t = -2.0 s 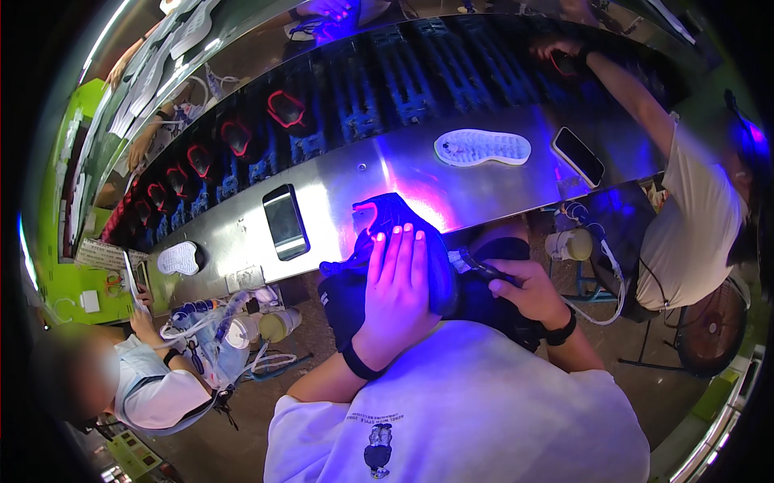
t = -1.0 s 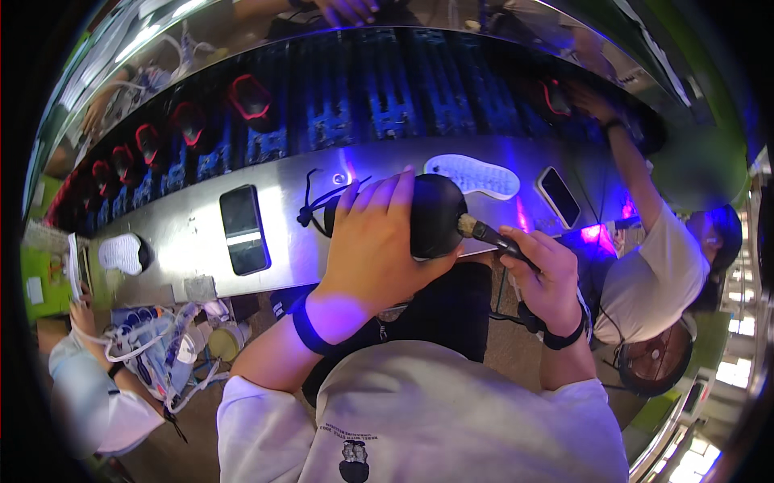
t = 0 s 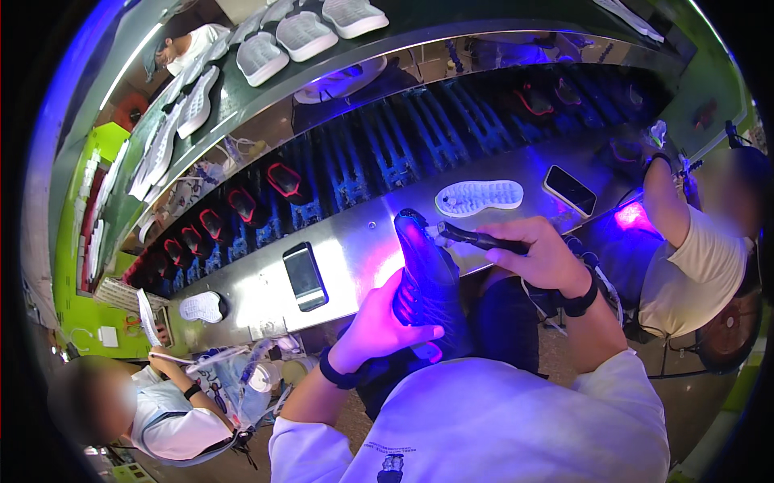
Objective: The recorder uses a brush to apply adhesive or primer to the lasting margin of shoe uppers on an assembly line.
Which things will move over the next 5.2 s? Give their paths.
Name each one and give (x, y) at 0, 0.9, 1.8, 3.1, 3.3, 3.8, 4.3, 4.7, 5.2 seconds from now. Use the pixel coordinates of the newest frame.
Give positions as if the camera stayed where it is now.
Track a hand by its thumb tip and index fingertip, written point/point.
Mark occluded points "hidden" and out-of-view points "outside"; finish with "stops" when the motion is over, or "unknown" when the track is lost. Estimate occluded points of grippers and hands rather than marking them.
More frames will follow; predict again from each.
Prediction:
black shoe upper with red collar: (426, 284) (431, 285) (443, 290) (441, 288) (444, 261) (368, 195) (325, 185) (299, 180) (299, 180)
black glue brush with hose: (476, 239) (490, 274) (528, 276) (496, 248) (485, 223) (529, 237) (542, 239) (506, 193) (515, 209)
left hand: (441, 331)/(428, 272) (425, 289)/(420, 264) (410, 269)/(433, 288) (414, 271)/(438, 264) (437, 276)/(436, 233) (366, 174)/(350, 177) (313, 152)/(303, 152) (411, 244)/(398, 218) (413, 237)/(399, 215)
right hand: (489, 254)/(473, 230) (499, 294)/(490, 274) (541, 293)/(532, 266) (497, 258)/(491, 238) (487, 240)/(487, 217) (535, 267)/(529, 239) (546, 266)/(547, 243) (512, 212)/(510, 194) (521, 250)/(522, 238)

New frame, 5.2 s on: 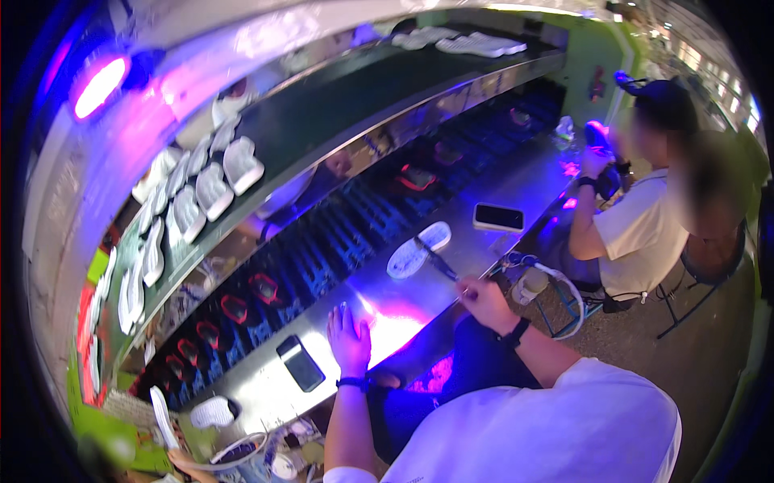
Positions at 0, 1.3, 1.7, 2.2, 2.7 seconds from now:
left hand: (362, 322)/(345, 307) (371, 303)/(346, 298) (379, 311)/(353, 303) (393, 304)/(359, 296) (392, 312)/(360, 300)
right hand: (462, 296)/(458, 286) (379, 299)/(376, 309) (377, 318)/(371, 309) (390, 300)/(387, 297) (388, 321)/(392, 318)

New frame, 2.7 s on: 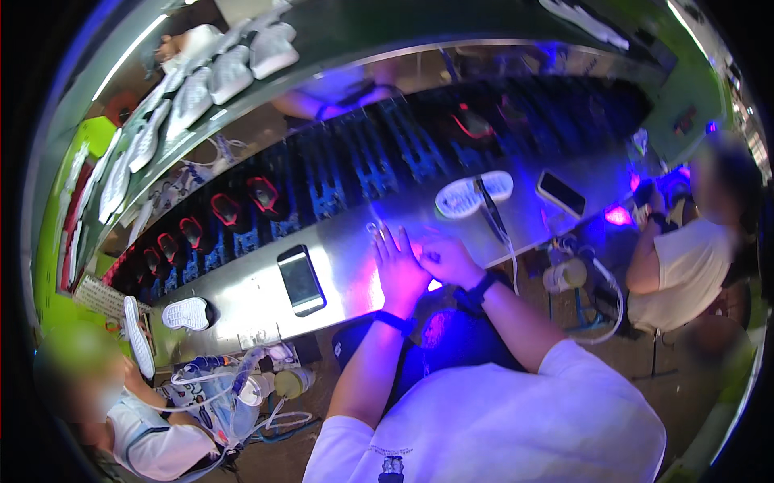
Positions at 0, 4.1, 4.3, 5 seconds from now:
left hand: (427, 250)/(397, 225) (433, 236)/(401, 215) (437, 236)/(406, 215) (428, 240)/(404, 222)

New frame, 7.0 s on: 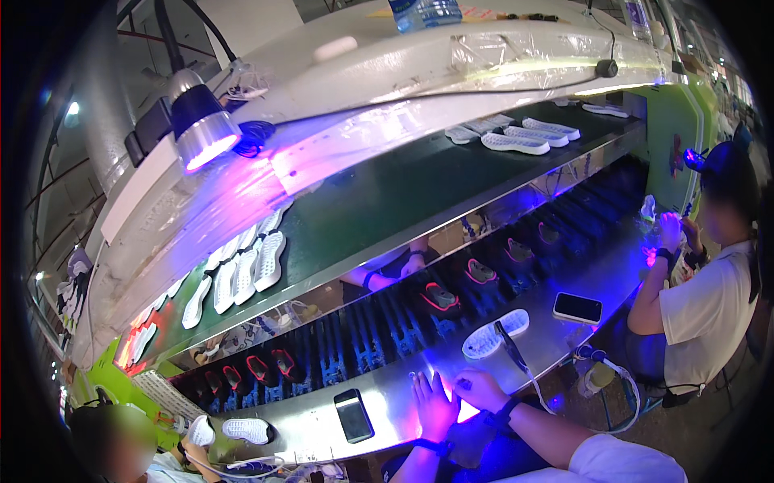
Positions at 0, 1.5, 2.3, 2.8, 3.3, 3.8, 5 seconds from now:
left hand: (456, 388)/(434, 375) (457, 386)/(437, 371) (446, 387)/(441, 383) (450, 380)/(454, 378) (456, 380)/(458, 377) (453, 381)/(455, 378) (457, 387)/(453, 390)
right hand: (453, 390)/(455, 383) (457, 387)/(456, 383) (452, 384)/(446, 381) (462, 370)/(454, 368) (462, 372)/(454, 372) (462, 372)/(454, 371) (464, 381)/(458, 381)

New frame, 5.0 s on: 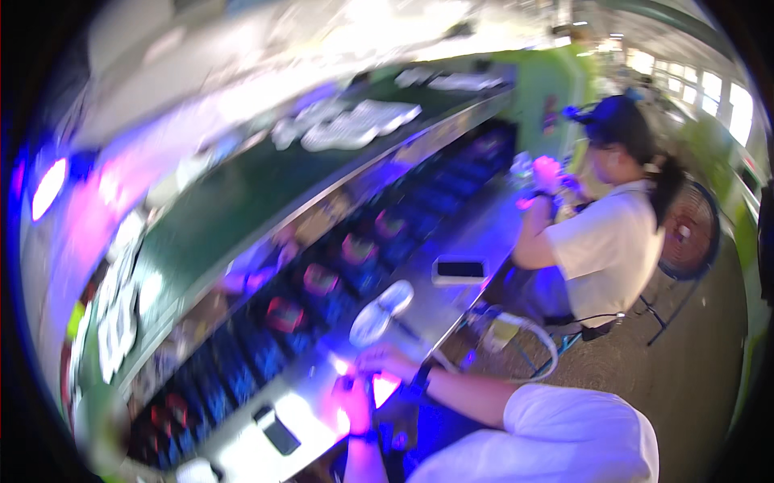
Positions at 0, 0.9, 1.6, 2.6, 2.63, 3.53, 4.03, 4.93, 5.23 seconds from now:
left hand: (358, 372)/(357, 376) (357, 367)/(364, 368) (373, 368)/(370, 364) (396, 392)/(381, 386) (396, 392)/(383, 386) (386, 388)/(377, 389) (398, 381)/(390, 376) stops
right hand: (362, 364)/(356, 366) (380, 342)/(375, 339) (436, 330)/(409, 331) (472, 344)/(401, 359) (473, 345)/(402, 360) (471, 336)/(404, 354) (473, 334)/(406, 348) (471, 345)/(406, 353) (471, 333)/(408, 348)

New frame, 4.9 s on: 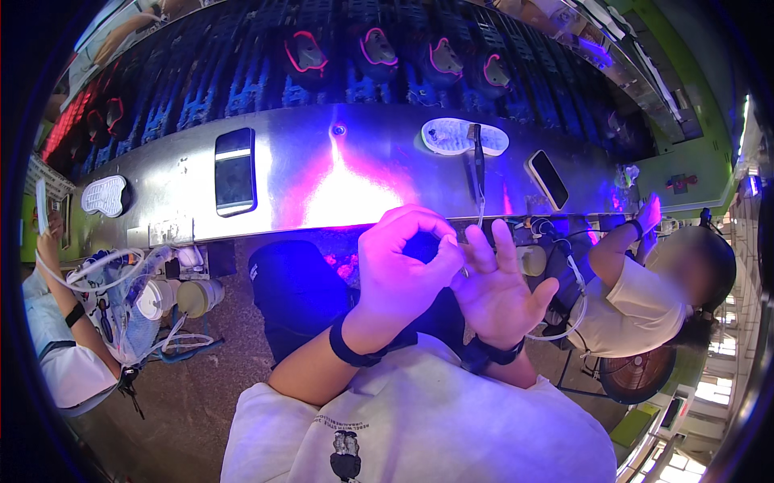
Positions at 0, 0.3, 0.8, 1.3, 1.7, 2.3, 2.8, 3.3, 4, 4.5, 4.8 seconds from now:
black glue brush with hose: (479, 158) (479, 158) (479, 158) (479, 158) (479, 158) (479, 158) (481, 155) (490, 160) (483, 163) (493, 162) (476, 194)
black shoe upper with red collar: (305, 53) (305, 53) (305, 53) (305, 53) (305, 53) (305, 53) (305, 53) (305, 53) (319, 64) (356, 107) (369, 196)
left hand: (452, 243)/(443, 234) (459, 244)/(450, 236) (465, 246)/(466, 235) (452, 248)/(450, 238) (449, 250)/(448, 242) (349, 162)/(353, 158) (353, 160)/(351, 157) (358, 169)/(357, 164) (334, 51)/(318, 56) (357, 129)/(334, 100) (390, 244)/(360, 183)
right hand: (565, 284)/(492, 219) (567, 269)/(502, 216) (565, 265)/(506, 224) (544, 299)/(482, 233) (565, 288)/(492, 231) (497, 223)/(489, 235) (473, 172)/(475, 156) (473, 178)/(472, 168) (464, 188)/(466, 175) (479, 184)/(477, 170) (468, 212)/(469, 188)

